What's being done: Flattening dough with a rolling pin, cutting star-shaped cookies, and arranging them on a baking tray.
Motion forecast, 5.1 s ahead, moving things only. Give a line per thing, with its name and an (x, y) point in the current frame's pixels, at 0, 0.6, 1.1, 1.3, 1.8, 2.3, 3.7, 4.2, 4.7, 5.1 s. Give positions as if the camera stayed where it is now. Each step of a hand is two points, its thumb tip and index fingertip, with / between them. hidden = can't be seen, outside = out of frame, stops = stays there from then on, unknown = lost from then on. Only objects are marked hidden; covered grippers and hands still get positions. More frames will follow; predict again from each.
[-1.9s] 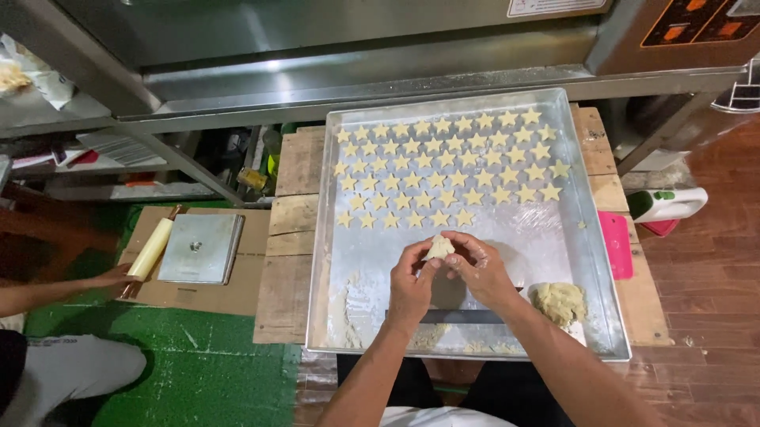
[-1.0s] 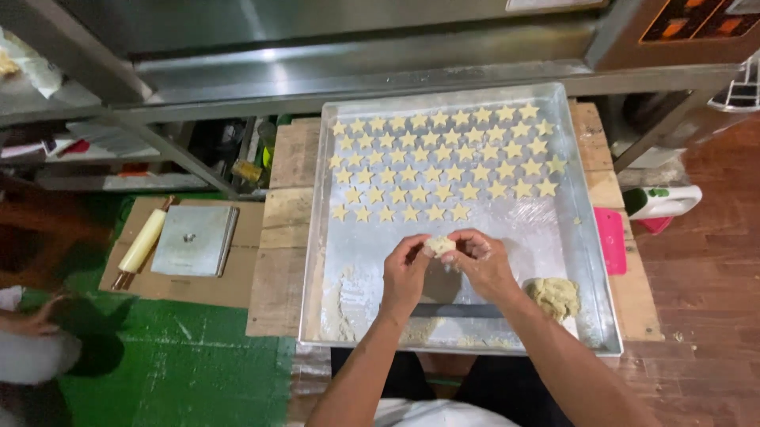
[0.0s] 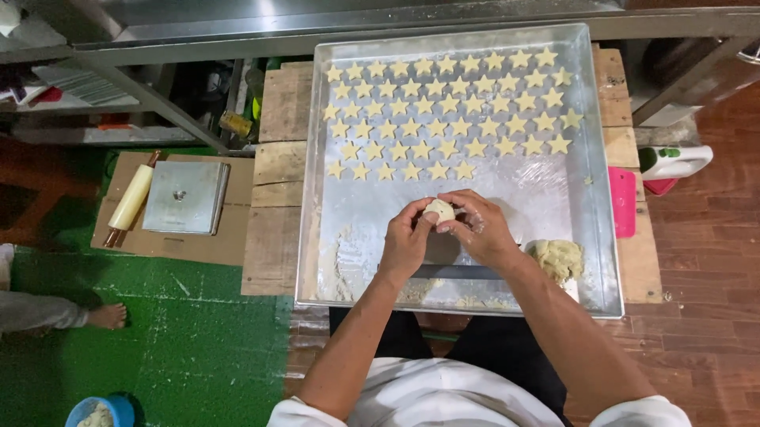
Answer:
left hand: (433, 213)/(434, 202) (423, 202)/(420, 189) (438, 211)/(440, 204) (438, 208)/(442, 209) (443, 218)/(435, 191) (423, 198)/(439, 206) (435, 206)/(433, 204) (439, 215)/(437, 203) (420, 205)/(418, 189) (434, 215)/(433, 198)
right hand: (438, 224)/(441, 197) (458, 198)/(454, 192) (450, 217)/(454, 198) (459, 205)/(459, 194) (445, 219)/(443, 189) (447, 208)/(438, 204) (445, 217)/(443, 191) (445, 220)/(452, 188) (448, 212)/(447, 195) (452, 214)/(450, 197)

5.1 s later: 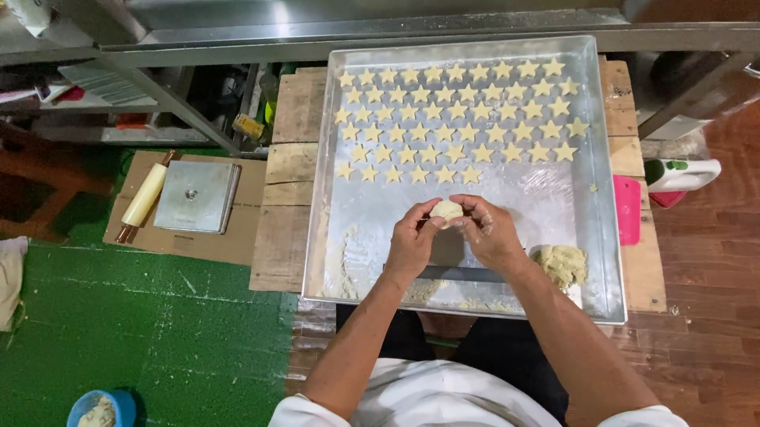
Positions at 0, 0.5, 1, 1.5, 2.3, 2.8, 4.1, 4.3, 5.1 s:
left hand: (439, 218)/(439, 201) (444, 213)/(443, 202) (440, 206)/(445, 207) (448, 217)/(451, 200) (430, 207)/(444, 232) (426, 209)/(441, 218) (446, 219)/(442, 198) (446, 218)/(451, 213) (439, 217)/(442, 194)
right hand: (458, 217)/(455, 200) (454, 207)/(459, 194) (447, 215)/(454, 190) (456, 207)/(450, 219) (436, 235)/(450, 215) (445, 227)/(450, 199) (450, 212)/(453, 202) (456, 218)/(452, 193) (458, 200)/(454, 214)

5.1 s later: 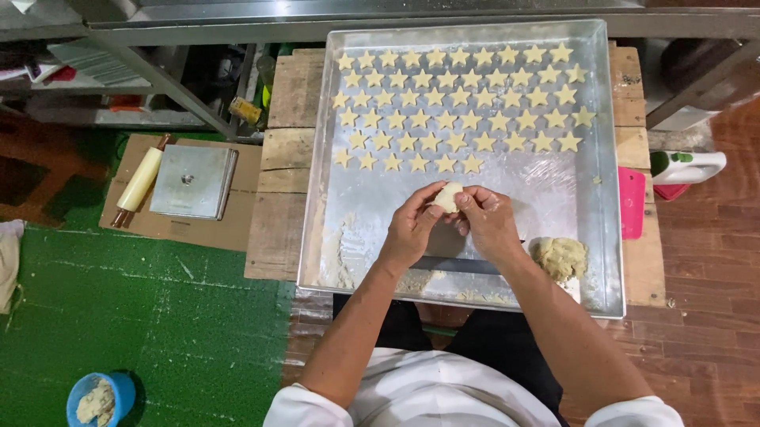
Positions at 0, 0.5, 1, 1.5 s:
right hand: (458, 189)/(454, 204) (447, 201)/(444, 221) (449, 205)/(456, 178) (445, 204)/(438, 210)

